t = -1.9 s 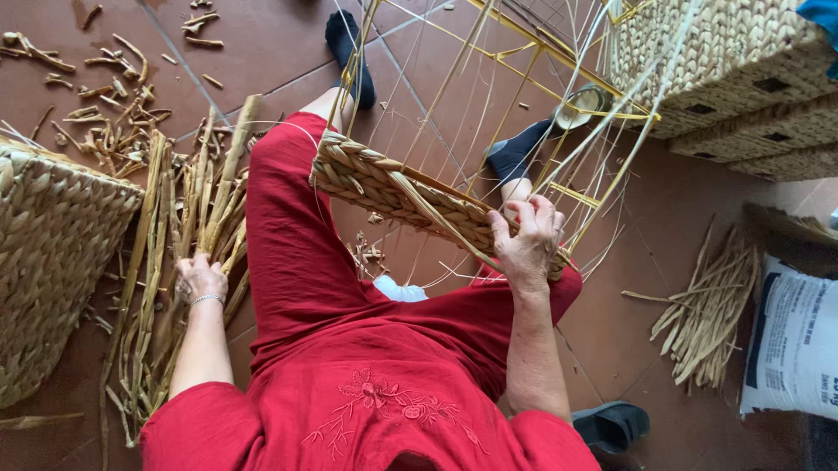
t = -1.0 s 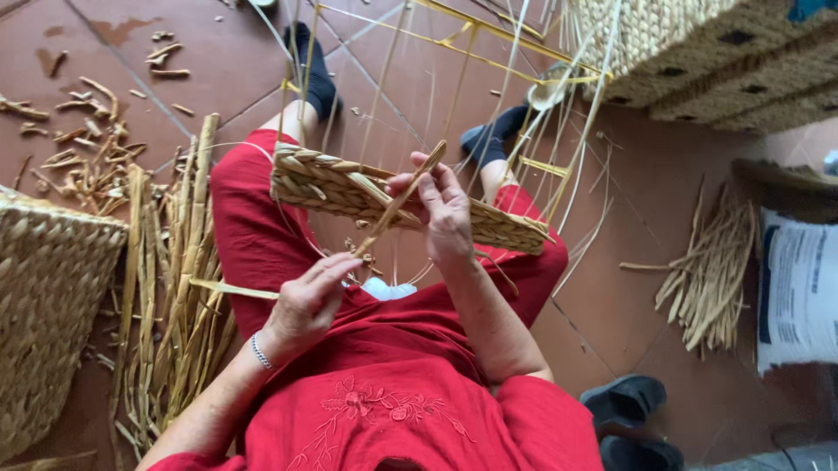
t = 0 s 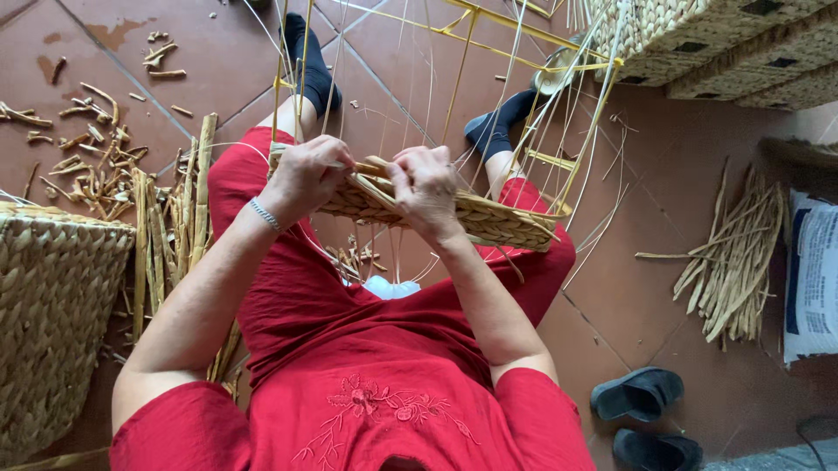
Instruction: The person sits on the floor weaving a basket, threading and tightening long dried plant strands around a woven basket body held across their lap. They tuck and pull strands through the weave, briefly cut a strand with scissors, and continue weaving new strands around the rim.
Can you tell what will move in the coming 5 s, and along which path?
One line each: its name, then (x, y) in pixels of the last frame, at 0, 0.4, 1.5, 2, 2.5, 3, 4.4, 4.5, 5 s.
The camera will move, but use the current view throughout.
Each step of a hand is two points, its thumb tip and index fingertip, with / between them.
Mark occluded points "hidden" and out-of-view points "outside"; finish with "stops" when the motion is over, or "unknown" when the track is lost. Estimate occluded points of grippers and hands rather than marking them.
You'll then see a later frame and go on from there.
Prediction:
thin dried plant strand: (371, 178) (361, 182) (418, 192) (519, 120) (392, 169) (401, 188) (461, 165) (463, 163) (480, 183)
left hand: (350, 165)/(347, 162) (347, 181)/(343, 175) (373, 154)/(380, 128) (385, 191)/(386, 173) (375, 164)/(374, 158) (382, 152)/(372, 100) (389, 154)/(393, 149) (386, 152)/(388, 147) (366, 121)/(381, 132)
right hand: (389, 165)/(394, 167) (363, 174)/(383, 180) (448, 201)/(460, 195) (429, 135)/(433, 127) (406, 171)/(425, 163) (408, 199)/(422, 184) (498, 161)/(531, 174) (515, 155)/(543, 163) (587, 183)/(619, 181)

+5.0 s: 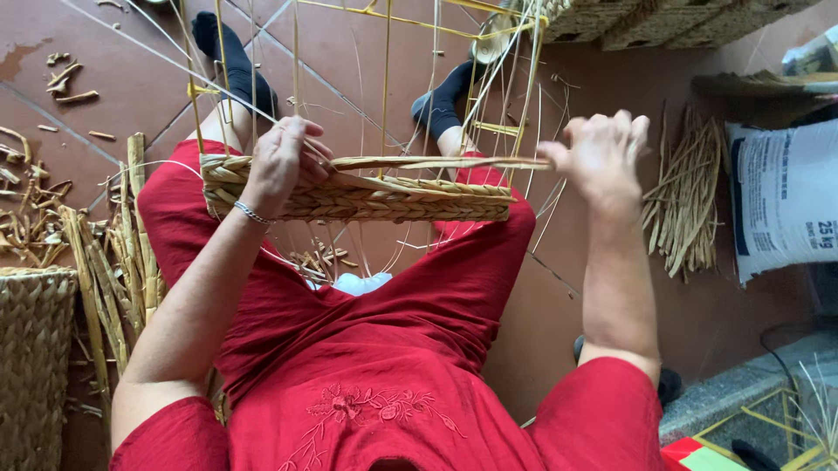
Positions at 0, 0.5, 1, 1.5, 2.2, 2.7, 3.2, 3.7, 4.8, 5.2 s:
thin dried plant strand: (432, 162) (423, 159) (403, 188) (415, 190) (442, 154) (322, 63) (439, 128) (435, 185) (434, 152) (373, 94)
left hand: (304, 117)/(322, 127) (333, 171)/(333, 164) (335, 165)/(331, 160) (342, 156)/(332, 114) (361, 180)/(360, 170) (344, 148)/(329, 126) (362, 163)/(362, 154) (356, 161)/(354, 153) (378, 178)/(377, 171) (378, 141)/(363, 128)
right hand: (535, 146)/(565, 138) (381, 170)/(392, 149) (348, 172)/(370, 169) (473, 207)/(481, 215) (454, 156)/(449, 136) (361, 128)/(364, 100) (377, 153)/(390, 147) (383, 178)/(405, 180) (463, 149)/(468, 130) (381, 132)/(381, 107)

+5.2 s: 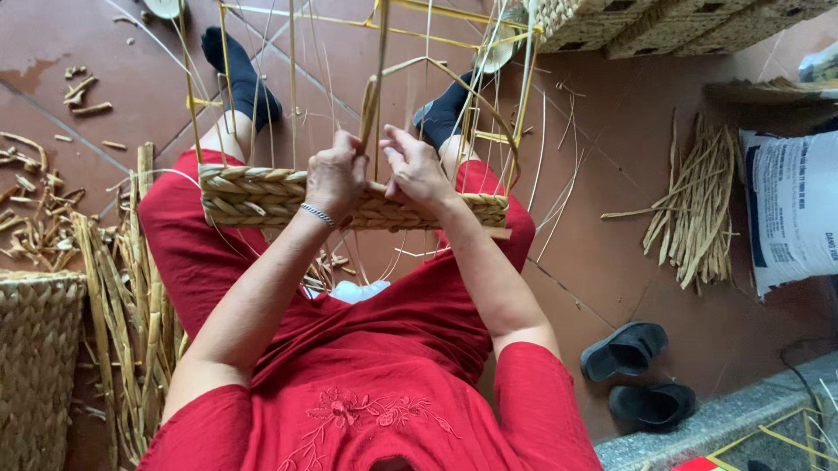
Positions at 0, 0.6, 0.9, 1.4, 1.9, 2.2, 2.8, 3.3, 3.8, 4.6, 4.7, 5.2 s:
partly woven basket on yellow wire frame: (356, 199) (356, 200) (350, 202) (347, 201) (347, 201) (340, 204) (348, 204) stops
thin dried plant strand: (371, 105) (386, 142) (404, 166) (429, 218) (438, 215) (468, 211) (445, 202) hidden hidden hidden hidden hidden
left hand: (376, 150)/(361, 138) (308, 159)/(316, 151) (202, 130)/(205, 133) (204, 128)/(215, 129) (196, 119)/(212, 135) (181, 118)/(204, 136) (173, 129)/(195, 142) (249, 143)/(248, 127) (389, 164)/(391, 162) (416, 122)/(414, 120) (417, 122)/(415, 121) (388, 165)/(387, 166)
right hand: (378, 141)/(379, 117) (385, 144)/(382, 150) (417, 180)/(406, 182) (481, 202)/(461, 226) (551, 223)/(539, 218) (606, 225)/(590, 213) (506, 182)/(506, 189) (507, 183)/(506, 183) (510, 189)/(508, 190) (503, 185)/(500, 191) stops

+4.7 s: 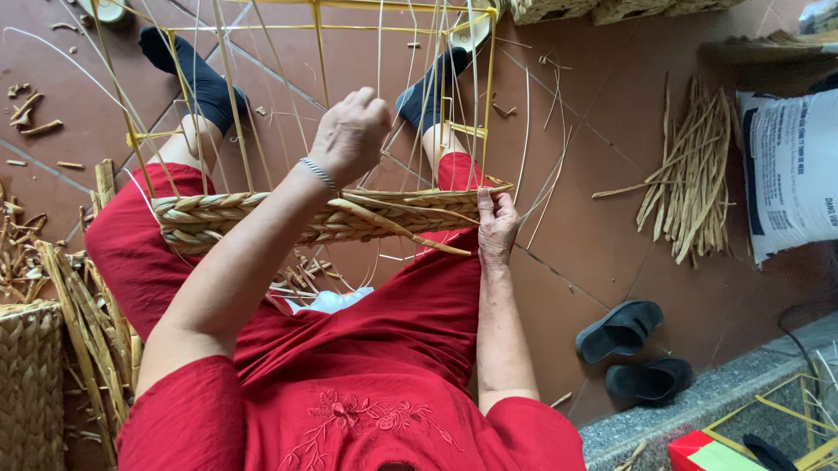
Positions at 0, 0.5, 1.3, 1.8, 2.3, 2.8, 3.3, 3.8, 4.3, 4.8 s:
partly woven basket on yellow wire frame: (325, 212) (323, 215) (322, 211) (323, 211) (320, 209) (319, 212) (311, 205) (306, 194) (309, 207) (317, 208)
orange-handled scissors: hidden hidden hidden hidden hidden hidden (496, 297) (477, 305) (500, 318) (438, 270)
left hand: (384, 121)/(382, 121) (356, 171)/(354, 173) (371, 144)/(367, 146) (365, 154)/(362, 150) (381, 182)/(380, 186) (365, 233)/(365, 233) (306, 158)/(305, 157) (289, 180)/(287, 179) (339, 195)/(332, 190) (349, 173)/(347, 175)
right hand: (482, 178)/(479, 186) (481, 181)/(478, 186) (376, 162)/(372, 159) (377, 151)/(369, 146) (380, 133)/(374, 140) (383, 135)/(377, 140) (539, 231)/(533, 227) (457, 302)/(465, 309) (506, 290)/(498, 296) (463, 274)/(417, 262)

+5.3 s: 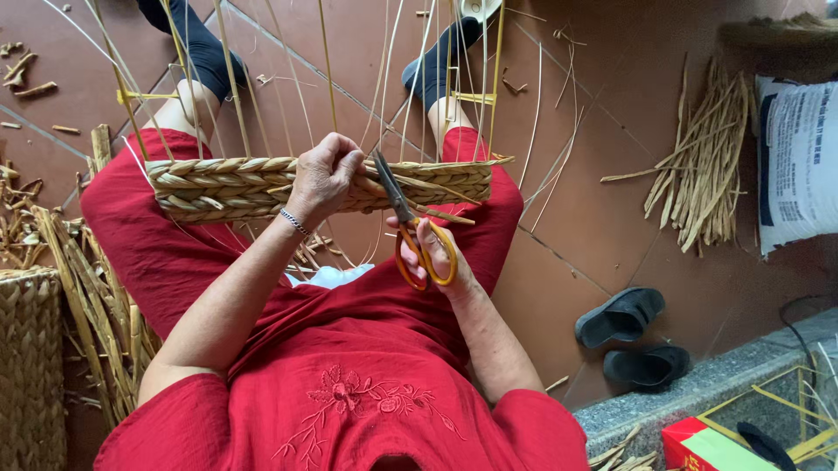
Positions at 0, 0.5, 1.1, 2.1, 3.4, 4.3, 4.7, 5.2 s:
partly woven basket on yellow wire frame: (321, 181) (321, 180) (321, 178) (325, 179) (324, 176) (337, 177) (345, 174) (330, 176)
orange-handled scissors: (410, 225) (466, 238) (492, 309) hidden hidden hidden hidden hidden
thick dried plant strand: (101, 150) (101, 150) (101, 150) (101, 150) (101, 150) (101, 150) (130, 246) (72, 234)
left hand: (358, 153)/(355, 154) (350, 195)/(351, 202) (355, 135)/(352, 133) (359, 186)/(369, 165) (358, 165)/(352, 156) (50, 221)/(47, 217) (177, 293)/(150, 296) (110, 263)/(110, 253)
right hand: (427, 222)/(391, 224) (478, 244)/(446, 217) (480, 284)/(480, 287) (419, 179)/(418, 168) (373, 146)/(395, 142) (495, 156)/(506, 147) (467, 158)/(471, 153) (387, 182)/(388, 176)

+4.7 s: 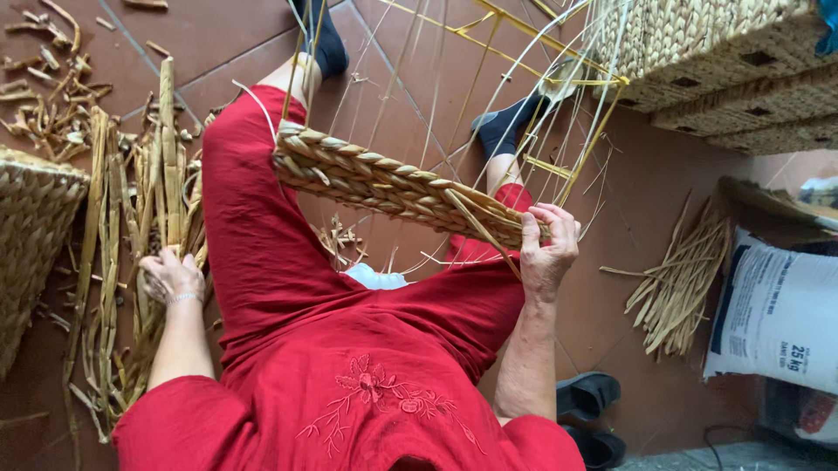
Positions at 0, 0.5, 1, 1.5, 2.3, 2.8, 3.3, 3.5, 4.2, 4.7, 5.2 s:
thick dried plant strand: (170, 177) (144, 151) (390, 253) (373, 201) (347, 139) (342, 216) (300, 169) (288, 230) (312, 218) (332, 275) (342, 277)
left hand: (195, 238)/(167, 232) (170, 189)/(173, 180) (321, 298)/(325, 290) (409, 231)/(423, 183) (394, 183)/(411, 167) (388, 217)/(385, 211) (386, 201)/(410, 181) (387, 230)/(388, 229) (400, 213)/(412, 195) (407, 230)/(402, 229) (405, 238)/(430, 207)
right hand: (526, 214)/(532, 211) (460, 210)/(462, 205) (510, 156)/(502, 126) (491, 206)/(493, 203) (437, 246)/(437, 228) (447, 220)/(447, 194) (455, 229)/(441, 240) (454, 220)/(446, 217) (453, 229)/(438, 241) (447, 222)/(441, 217) (440, 220)/(439, 215)

